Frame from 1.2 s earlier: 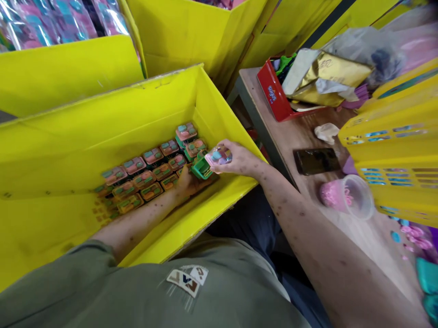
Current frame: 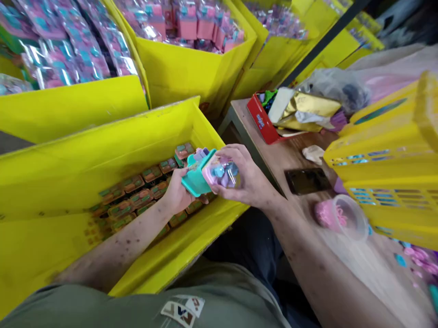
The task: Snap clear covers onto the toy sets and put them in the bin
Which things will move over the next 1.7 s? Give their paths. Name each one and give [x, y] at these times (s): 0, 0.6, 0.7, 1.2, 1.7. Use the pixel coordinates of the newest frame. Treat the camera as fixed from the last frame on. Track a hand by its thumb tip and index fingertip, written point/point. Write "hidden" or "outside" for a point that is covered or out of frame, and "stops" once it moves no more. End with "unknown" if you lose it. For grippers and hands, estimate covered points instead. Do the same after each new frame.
teal and pink toy set with purple side piece: [207, 174] [215, 186] [217, 188] [230, 194] [234, 202]
clear plastic cover: [225, 173] [235, 193] [240, 196] [257, 196] [261, 223]
left hand: [189, 167]/[207, 168] [199, 176]/[218, 169] [201, 180]/[217, 166] [216, 171]/[234, 181] [217, 185]/[228, 166]
right hand: [212, 188]/[214, 155] [217, 209]/[222, 165] [218, 212]/[227, 168] [237, 219]/[250, 165] [234, 235]/[260, 192]

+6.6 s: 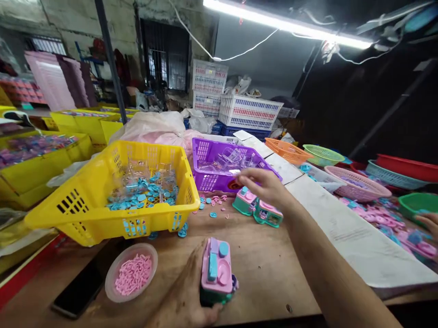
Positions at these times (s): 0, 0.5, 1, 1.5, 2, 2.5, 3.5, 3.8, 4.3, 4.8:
teal and pink toy set with purple side piece: [218, 272] [228, 271] [223, 271] [221, 265] [222, 262] [223, 261] [184, 262] [181, 260] stops
teal and pink toy set: [268, 215] [268, 215] [268, 215] [268, 215] [268, 215] [268, 215] [261, 214] [267, 218] [242, 263] [250, 263]
clear plastic cover: hidden hidden [216, 169] [216, 240] [212, 272] [212, 269] [184, 254] [181, 251] stops
left hand: [213, 309]/[205, 244] [224, 307]/[212, 245] [223, 308]/[213, 244] [225, 303]/[210, 246] [225, 303]/[209, 252] [225, 299]/[209, 251] [183, 279]/[182, 246] outside/[236, 321] [242, 285]/[232, 235] [245, 296]/[238, 243]
right hand: [235, 178]/[231, 181] [200, 166]/[202, 162] [213, 177]/[204, 168] [211, 241]/[204, 226] [201, 266]/[192, 254] [201, 267]/[191, 255] [248, 210]/[253, 196] [264, 214]/[272, 219] [240, 194]/[242, 199] unknown

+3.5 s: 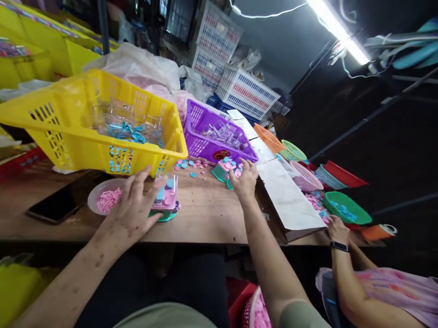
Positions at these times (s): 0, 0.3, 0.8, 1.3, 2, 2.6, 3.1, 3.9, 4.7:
teal and pink toy set: [235, 177] [238, 182] [211, 206] [216, 208] stops
clear plastic cover: hidden hidden hidden hidden [222, 193] [212, 202] stops
left hand: [163, 207]/[169, 179] [195, 237]/[207, 221] [207, 221]/[209, 184] [207, 228]/[212, 194] [212, 229]/[205, 188] [214, 230]/[208, 192] stops
right hand: [226, 171]/[233, 162] [236, 179]/[242, 184] [225, 152]/[225, 158] unknown

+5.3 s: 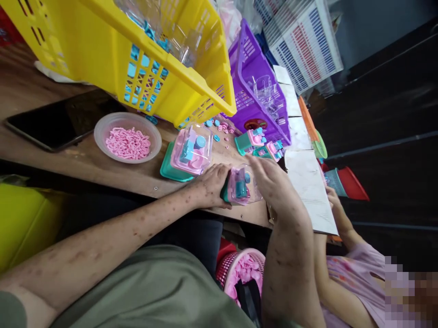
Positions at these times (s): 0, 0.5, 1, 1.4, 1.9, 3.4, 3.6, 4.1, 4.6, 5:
teal and pink toy set: [236, 187] [220, 161] [213, 156] stops
teal and pink toy set: [250, 141] [252, 141] [238, 174] [239, 191] [242, 190] stops
clear plastic cover: [245, 185] [227, 154] [219, 148] stops
clear plastic cover: hidden hidden hidden hidden hidden [276, 178] [277, 180] [254, 186] [257, 189] [255, 191]
left hand: [228, 206]/[234, 168] [232, 177]/[245, 168] [233, 211]/[260, 182] [227, 188]/[251, 175] [231, 188]/[253, 177] [240, 209]/[247, 168] [239, 208]/[246, 168] [239, 209]/[249, 168] [238, 209]/[247, 172] [239, 210]/[247, 172]
right hand: [248, 156]/[243, 164] [248, 142]/[246, 137] [268, 183]/[265, 171] [265, 80]/[261, 78] [247, 87]/[249, 91] [282, 176]/[275, 159] [283, 175]/[276, 159] [262, 177]/[256, 167] [256, 180]/[252, 168] [254, 180]/[251, 169]

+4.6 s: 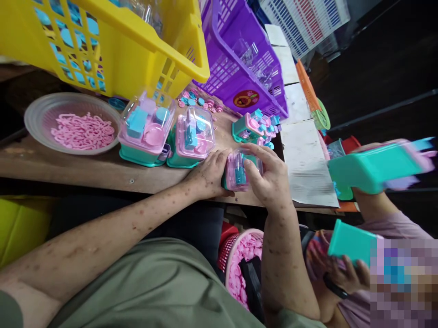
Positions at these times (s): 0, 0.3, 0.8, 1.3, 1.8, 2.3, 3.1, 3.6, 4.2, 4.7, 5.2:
teal and pink toy set: [234, 172] [235, 173] [220, 160] [217, 134] [216, 142] stops
teal and pink toy set: hidden hidden [268, 169] [268, 169] [268, 169] [260, 176] [237, 192] stops
clear plastic cover: [245, 170] [244, 172] [233, 150] [222, 126] [222, 134] stops
clear plastic cover: hidden hidden hidden hidden [237, 54] [384, 163] [251, 193] stops
left hand: [231, 193]/[235, 152] [231, 194]/[236, 152] [253, 202]/[272, 179] [231, 160]/[243, 145] [241, 195]/[253, 192] [246, 192]/[253, 163] [228, 211]/[232, 173] [226, 210]/[232, 175] [225, 210]/[231, 178] [224, 210]/[230, 179] [227, 212]/[232, 175]
right hand: [244, 159]/[238, 147] [241, 160]/[238, 148] [238, 154]/[236, 132] [256, 25]/[253, 29] [241, 59]/[239, 54] outside/[388, 145] [253, 186]/[247, 171] [250, 187]/[242, 172] [248, 187]/[240, 174] [247, 186]/[241, 175] [252, 180]/[243, 173]

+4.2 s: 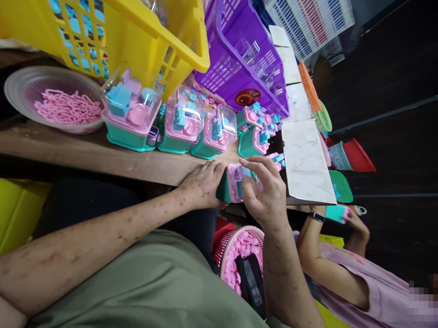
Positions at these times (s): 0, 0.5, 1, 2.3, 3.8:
left hand: [222, 202]/[229, 171] [221, 203]/[227, 172] [223, 205]/[230, 168] [236, 211]/[231, 169] [234, 209]/[232, 168]
right hand: [244, 177]/[237, 164] [244, 176]/[237, 166] [248, 170]/[240, 164] [251, 169]/[246, 167] [243, 169]/[235, 164]

